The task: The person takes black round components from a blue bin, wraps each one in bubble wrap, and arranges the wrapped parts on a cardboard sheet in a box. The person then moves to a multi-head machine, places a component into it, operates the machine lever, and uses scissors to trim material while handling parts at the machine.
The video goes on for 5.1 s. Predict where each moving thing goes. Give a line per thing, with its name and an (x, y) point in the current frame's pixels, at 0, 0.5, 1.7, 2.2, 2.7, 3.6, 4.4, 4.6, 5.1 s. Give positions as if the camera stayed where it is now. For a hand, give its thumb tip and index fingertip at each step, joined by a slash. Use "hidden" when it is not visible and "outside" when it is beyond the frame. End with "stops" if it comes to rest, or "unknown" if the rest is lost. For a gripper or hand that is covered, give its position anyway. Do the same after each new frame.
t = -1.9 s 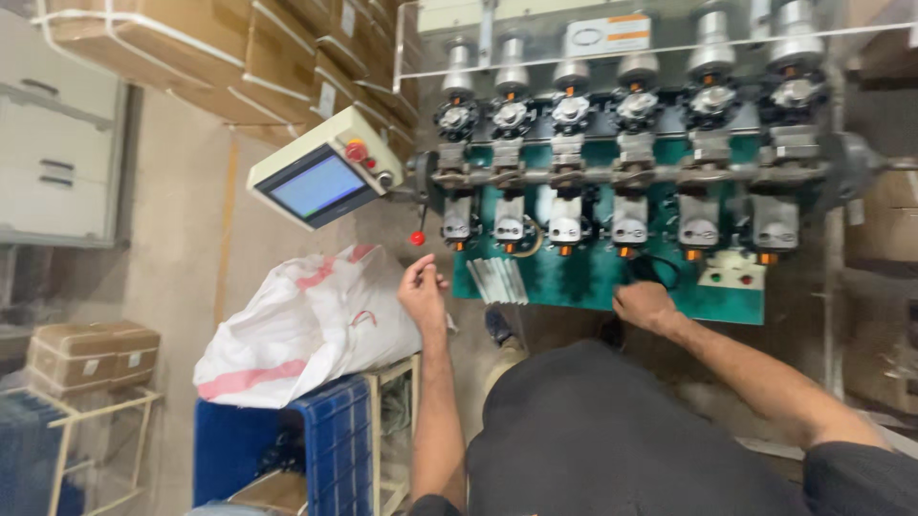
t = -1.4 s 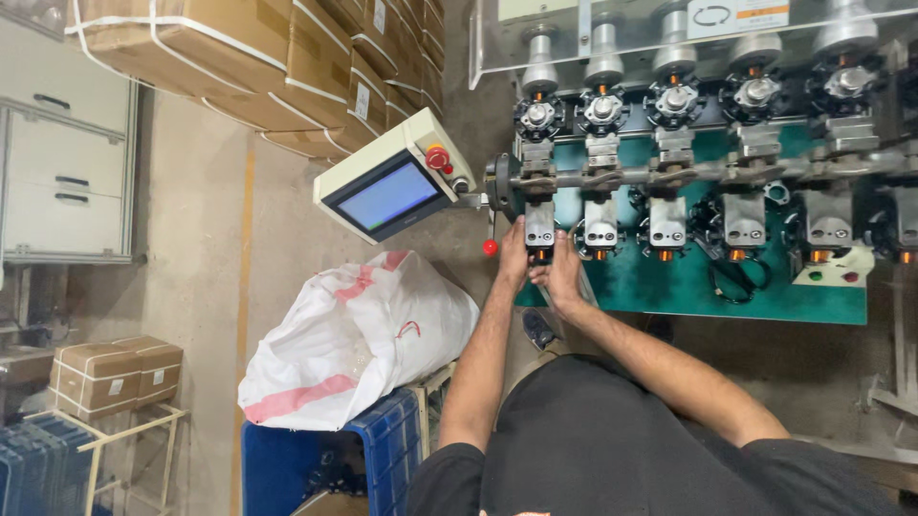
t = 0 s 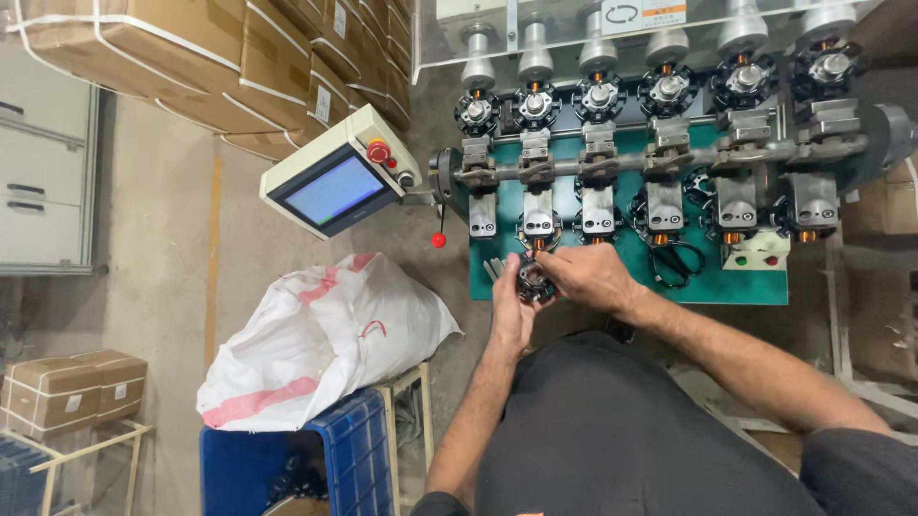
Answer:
black round stator with copper coil: (535, 281) (498, 290) (530, 291) (542, 319) hidden hidden hidden hidden (560, 263)
black round stator with copper coil: (538, 236) (538, 236) (538, 236) (538, 236) (542, 246) (555, 278) (543, 282) (538, 278) (522, 277)
white tape strip: hidden (540, 283) (538, 277) (548, 305) hidden hidden hidden hidden hidden
left hand: (516, 263)/(535, 261) (502, 282)/(503, 277) (531, 293)/(536, 269) (544, 301)/(556, 292) (528, 203)/(546, 210) (570, 262)/(562, 246) (542, 270)/(538, 261) (510, 258)/(539, 261) (526, 272)/(528, 268)
right hand: (550, 276)/(536, 259) (551, 299)/(554, 304) (553, 275)/(561, 270) (553, 309)/(560, 304) (580, 228)/(558, 239) (565, 237)/(552, 255) (568, 271)/(567, 262) (553, 265)/(552, 254) (558, 289)/(562, 289)

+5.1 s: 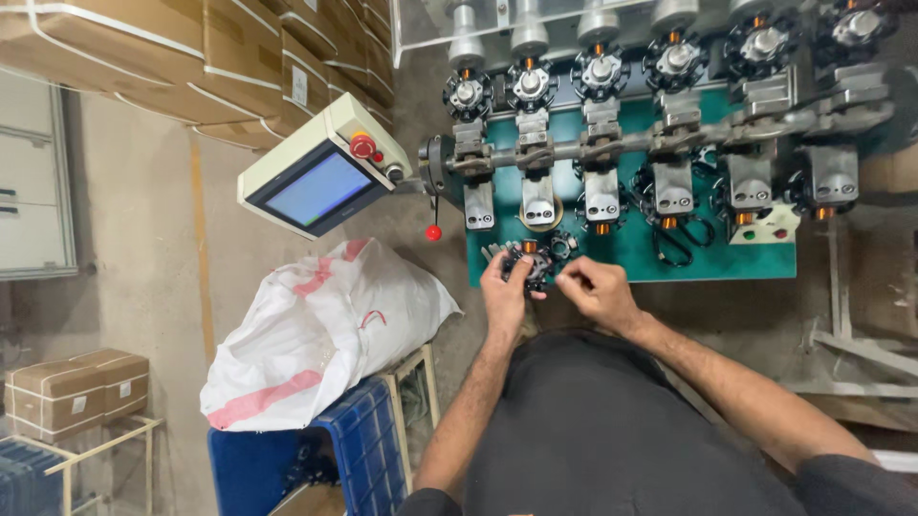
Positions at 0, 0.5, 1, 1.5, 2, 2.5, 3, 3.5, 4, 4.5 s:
black round stator with copper coil: (522, 267) (496, 318) (499, 291) (536, 265) (556, 305) (566, 248) stops
black round stator with copper coil: (601, 218) (601, 218) (601, 218) (601, 218) (601, 218) (601, 218) (602, 239) (540, 261) (557, 288) (563, 287)
white tape strip: hidden (536, 268) (524, 279) (547, 258) (558, 300) hidden hidden hidden hidden hidden
left hand: (526, 258)/(527, 254) (502, 311)/(503, 305) (516, 294)/(501, 273) (543, 279)/(535, 248) (560, 286)/(561, 280) (560, 223)/(571, 220) (592, 205)/(592, 198) (554, 253)/(547, 244) (560, 272)/(562, 274) (555, 266)/(559, 259)
right hand: (559, 275)/(563, 274) (535, 273)/(537, 278) (544, 286)/(558, 294) (564, 263)/(561, 248) (563, 293)/(570, 290) (618, 232)/(600, 236) (614, 206)/(590, 230) (592, 263)/(589, 259) (573, 258)/(566, 247) (570, 255)/(562, 244)

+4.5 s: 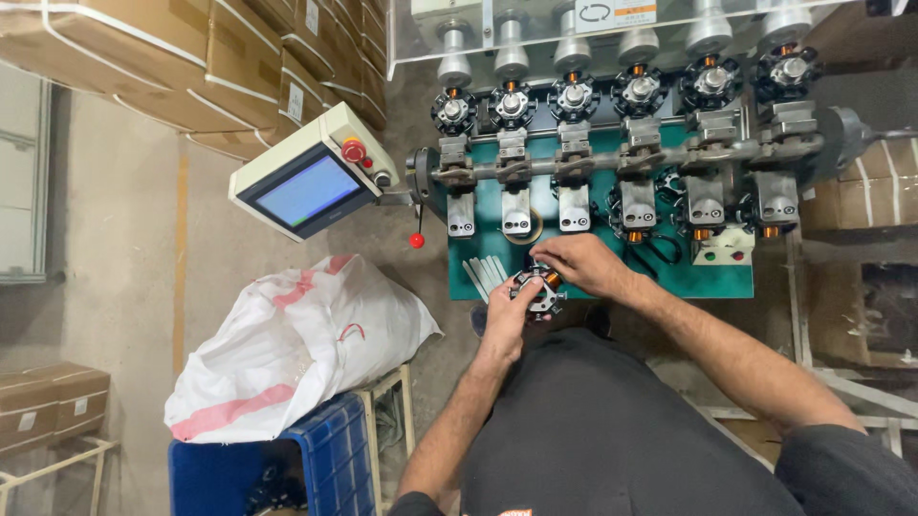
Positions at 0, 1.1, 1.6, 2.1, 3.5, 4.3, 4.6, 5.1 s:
black round stator with copper coil: (536, 291) (454, 302) (464, 311) (474, 288) (510, 276) (535, 277) (545, 290) (533, 287)
white tape strip: hidden (509, 285) (485, 302) (515, 239) (544, 278) (539, 263) (548, 278) (543, 273)
left hand: (531, 277)/(536, 271) (461, 298)/(466, 296) (484, 323)/(463, 294) (494, 295)/(480, 270) (528, 280)/(524, 258) (522, 281)/(536, 258) (530, 289)/(549, 270) (541, 299)/(526, 265)
right hand: (545, 266)/(537, 256) (515, 297)/(514, 304) (501, 302)/(510, 309) (552, 254)/(554, 263) (569, 294)/(578, 304) (567, 268)/(573, 264) (564, 273)/(569, 267) (561, 298)/(556, 272)

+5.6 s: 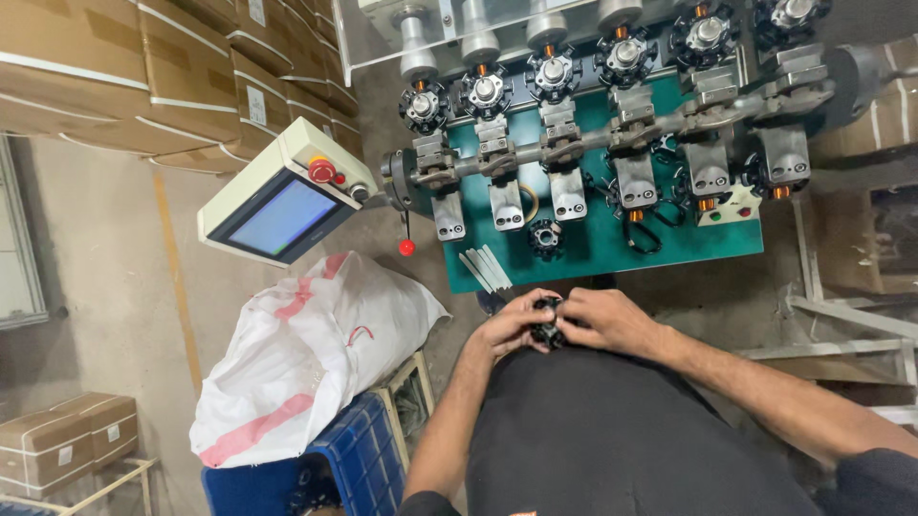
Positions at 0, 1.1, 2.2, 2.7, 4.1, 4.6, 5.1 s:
black round stator with copper coil: (544, 236) hidden (615, 248) (501, 271) (445, 225) stops
black round stator with copper coil: (545, 321) (834, 386) hidden hidden hidden hidden hidden
black round stator with copper coil: (634, 202) (634, 202) (634, 202) (634, 202) (630, 211) (541, 249) (511, 269)
left hand: (553, 310)/(561, 291) (571, 176)/(595, 169) (587, 210)/(630, 220) (468, 251)/(506, 249) (610, 167)/(619, 175) (545, 250)/(537, 233) (516, 254)/(505, 239)
right hand: (560, 330)/(560, 317) (862, 380)/(838, 370) (622, 267)/(612, 259) (504, 272)/(502, 276) (637, 178)/(603, 207) (572, 233)/(570, 240) (546, 254)/(535, 245)

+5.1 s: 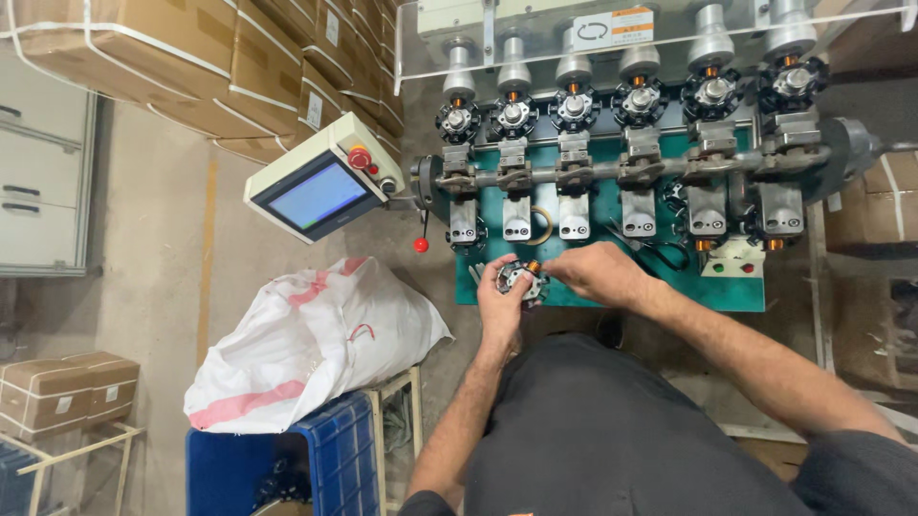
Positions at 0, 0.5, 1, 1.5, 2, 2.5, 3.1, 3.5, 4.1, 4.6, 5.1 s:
black round stator with copper coil: (522, 282) (518, 268) (458, 307) (479, 319) (510, 299) (519, 282) (521, 281) (537, 287) (558, 314) (564, 270) (564, 270)
black round stator with copper coil: (704, 232) (704, 232) (704, 232) (704, 232) (704, 232) (704, 232) (704, 232) (704, 232) (704, 232) (704, 232) (674, 273)
white tape strip: hidden hidden (503, 290) (471, 298) (522, 291) (533, 266) (536, 279) (543, 284) (570, 309) hidden hidden
left hand: (530, 275)/(522, 260) (521, 263)/(521, 257) (459, 298)/(461, 295) (482, 332)/(474, 298) (506, 299)/(516, 281) (524, 296)/(521, 261) (526, 295)/(529, 292) (535, 300)/(535, 293) (550, 320)/(556, 299) (671, 240)/(655, 229) (699, 261)/(675, 245)
right hand: (558, 277)/(549, 267) (531, 297)/(525, 285) (508, 301)/(507, 308) (500, 296)/(504, 303) (543, 296)/(549, 305) (554, 294)/(556, 252) (544, 289)/(538, 270) (547, 297)/(548, 273) (577, 300)/(580, 326) (739, 237)/(718, 245) (683, 241)/(660, 271)

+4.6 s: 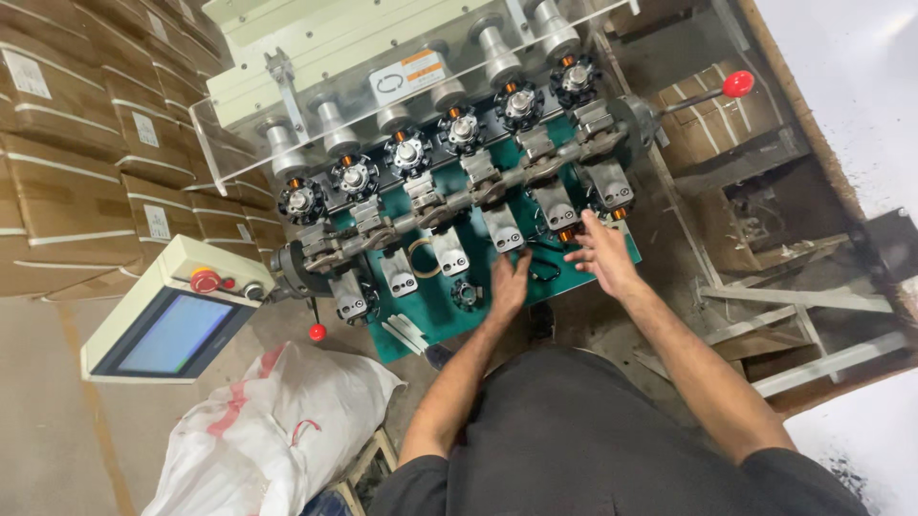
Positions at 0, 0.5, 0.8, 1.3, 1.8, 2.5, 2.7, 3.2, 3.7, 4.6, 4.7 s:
black round stator with copper coil: (564, 225) (549, 263) (497, 285) (441, 316) (417, 319) (376, 396) (388, 389) (374, 389) (387, 389) (423, 362) (442, 374)
white tape strip: hidden hidden hidden hidden hidden (403, 334) (403, 334) (413, 333) (389, 365) (429, 354) (449, 367)
left hand: (534, 238)/(519, 230) (564, 245)/(542, 237) (499, 294)/(492, 276) (438, 306)/(426, 295) (424, 304)/(420, 298) (379, 386)/(378, 384) (401, 397)/(382, 370) (387, 385)/(369, 374) (406, 389)/(381, 373) (440, 376)/(430, 318) (447, 375)/(457, 328)
right hand: (585, 214)/(574, 225) (546, 231)/(541, 263) (507, 273)/(504, 276) (463, 294)/(453, 287) (442, 344)/(436, 336) (413, 336)/(413, 341) (405, 338)/(408, 345) (420, 337)/(422, 346) (414, 361)/(425, 370) (452, 366)/(440, 346) (458, 375)/(456, 358)

